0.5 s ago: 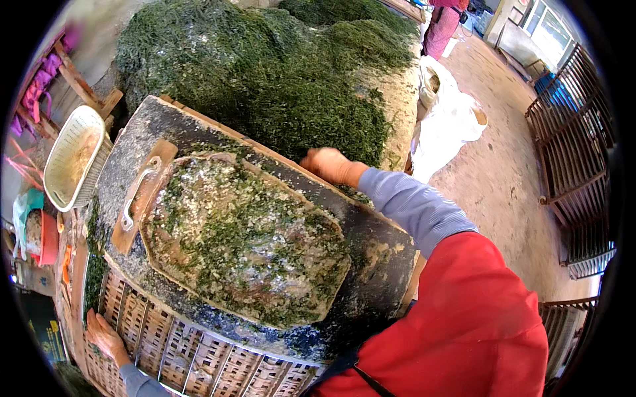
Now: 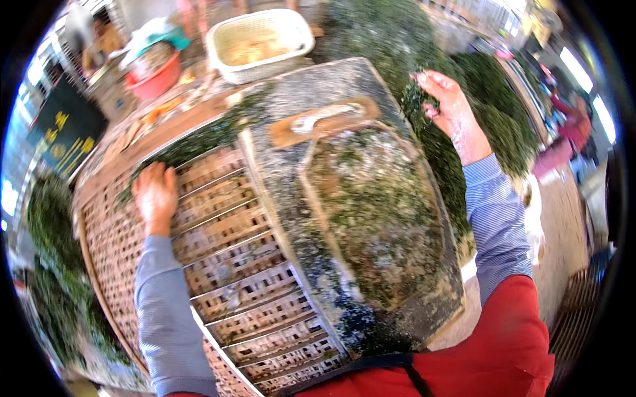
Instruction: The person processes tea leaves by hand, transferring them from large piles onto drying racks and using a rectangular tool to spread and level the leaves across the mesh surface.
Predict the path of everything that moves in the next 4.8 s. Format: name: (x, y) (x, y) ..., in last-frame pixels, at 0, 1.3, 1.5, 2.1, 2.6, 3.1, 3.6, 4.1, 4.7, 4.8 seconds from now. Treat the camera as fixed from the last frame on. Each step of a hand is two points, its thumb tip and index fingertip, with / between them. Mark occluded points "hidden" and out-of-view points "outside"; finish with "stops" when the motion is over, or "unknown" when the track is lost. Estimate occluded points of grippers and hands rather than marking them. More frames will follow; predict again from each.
long bunch of green tea leaves: (199, 142) (192, 149) (184, 155) (176, 158) (199, 138) (189, 148) (165, 161) (200, 141) (204, 143) (201, 138)
small clump of green tea leaves: (414, 102) (248, 106) hidden hidden hidden hidden hidden hidden hidden hidden
left hand: (169, 171)/(160, 166) (210, 161)/(217, 137) (217, 159)/(225, 138) (209, 165)/(219, 134) (182, 161)/(191, 139) (167, 187)/(168, 174) (147, 197)/(136, 167) (143, 169)/(146, 161) (156, 172)/(160, 164) (153, 170)/(159, 161)
right hand: (419, 74)/(415, 75) (258, 114)/(253, 81) (216, 122)/(206, 119) (284, 148)/(281, 144) (382, 201)/(389, 181) (355, 143)/(355, 133) (164, 161)/(160, 147) (166, 197)/(161, 177) (175, 169)/(182, 165) (180, 179)/(182, 165)

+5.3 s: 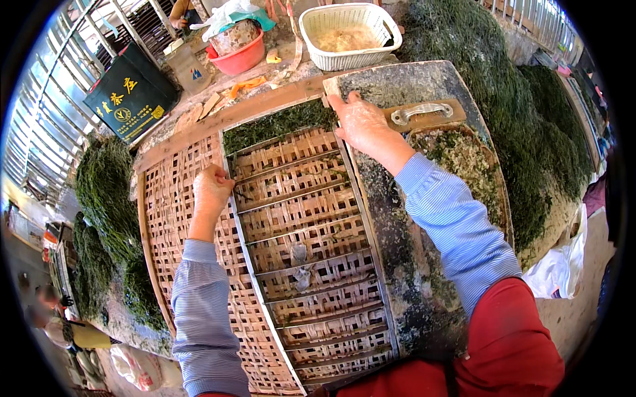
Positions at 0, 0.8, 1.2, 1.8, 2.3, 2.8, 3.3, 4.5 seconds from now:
wooden pressing board with metal handle: (422, 115) (422, 115) (422, 115) (422, 115) (422, 115) (417, 118) (258, 122) (291, 123)
left hand: (229, 181)/(224, 176) (246, 136)/(260, 122) (304, 132)/(318, 117) (237, 150)/(247, 129) (285, 140)/(285, 132) (266, 135)/(262, 132) (235, 103)/(231, 103) (319, 163)/(299, 136)
right hand: (347, 125)/(342, 102) (333, 129)/(334, 127) (351, 108)/(346, 98) (320, 126)/(321, 126) (327, 111)/(326, 102) (438, 117)/(433, 102) (283, 112)/(282, 106) (490, 203)/(496, 175)

